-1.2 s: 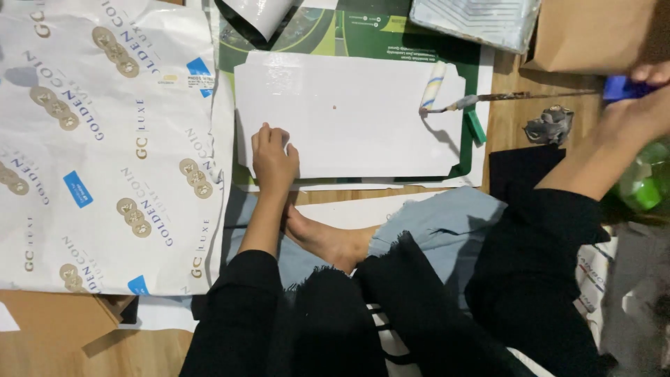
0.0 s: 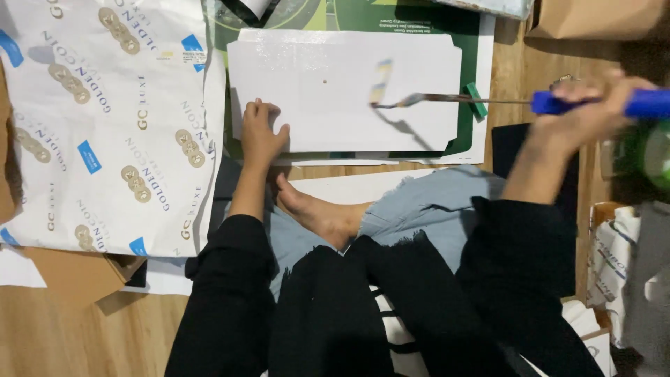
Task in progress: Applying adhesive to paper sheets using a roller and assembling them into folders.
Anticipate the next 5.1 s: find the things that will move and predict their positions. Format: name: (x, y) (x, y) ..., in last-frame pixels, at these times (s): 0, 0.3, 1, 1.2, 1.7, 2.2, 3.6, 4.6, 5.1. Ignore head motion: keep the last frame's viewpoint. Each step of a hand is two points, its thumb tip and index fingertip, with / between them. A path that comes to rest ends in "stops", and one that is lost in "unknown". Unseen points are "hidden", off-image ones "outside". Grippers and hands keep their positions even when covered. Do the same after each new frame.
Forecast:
paint roller with blue handle: (513, 102) (524, 123) (576, 165) (546, 152) (594, 148) (573, 129) (588, 140) (409, 134) (346, 117)
left hand: (285, 125)/(276, 112) (284, 127)/(276, 112) (283, 127)/(274, 112) (282, 126)/(275, 112) (283, 125)/(275, 112) (283, 125)/(275, 111) (283, 129)/(274, 114) (240, 121)/(243, 115) (222, 109)/(221, 96)
right hand: (616, 78)/(602, 93) (625, 96)/(617, 104) outside/(662, 159) (654, 131)/(646, 142) outside outside outside (477, 94)/(491, 100) (410, 67)/(404, 89)

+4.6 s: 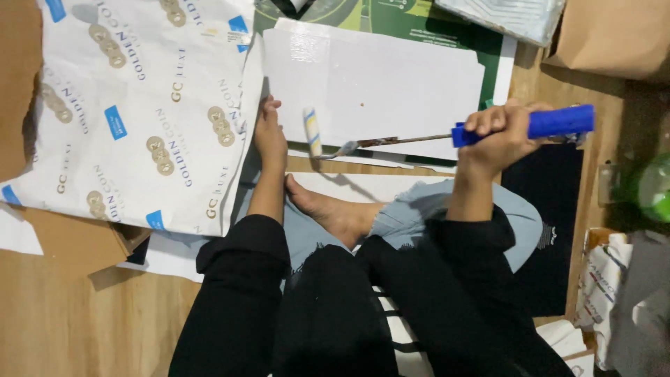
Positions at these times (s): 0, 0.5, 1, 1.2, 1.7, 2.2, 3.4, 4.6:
paint roller with blue handle: (442, 136) (388, 111) (372, 87) (391, 69) (336, 77) (363, 65) (474, 104) (532, 129)
left hand: (271, 107)/(273, 102) (259, 92)/(259, 80) (256, 95)/(259, 88) (257, 93)/(254, 84) (290, 77)/(302, 55) (290, 69)/(304, 37) (334, 125)/(342, 113) (282, 104)/(256, 102)
right hand: (513, 105)/(527, 111) (460, 69)/(452, 90) (435, 35)/(450, 46) (445, 40)/(472, 30) (363, 128)/(371, 127) (372, 116)/(376, 120) (462, 147)/(464, 152) (578, 102)/(576, 111)

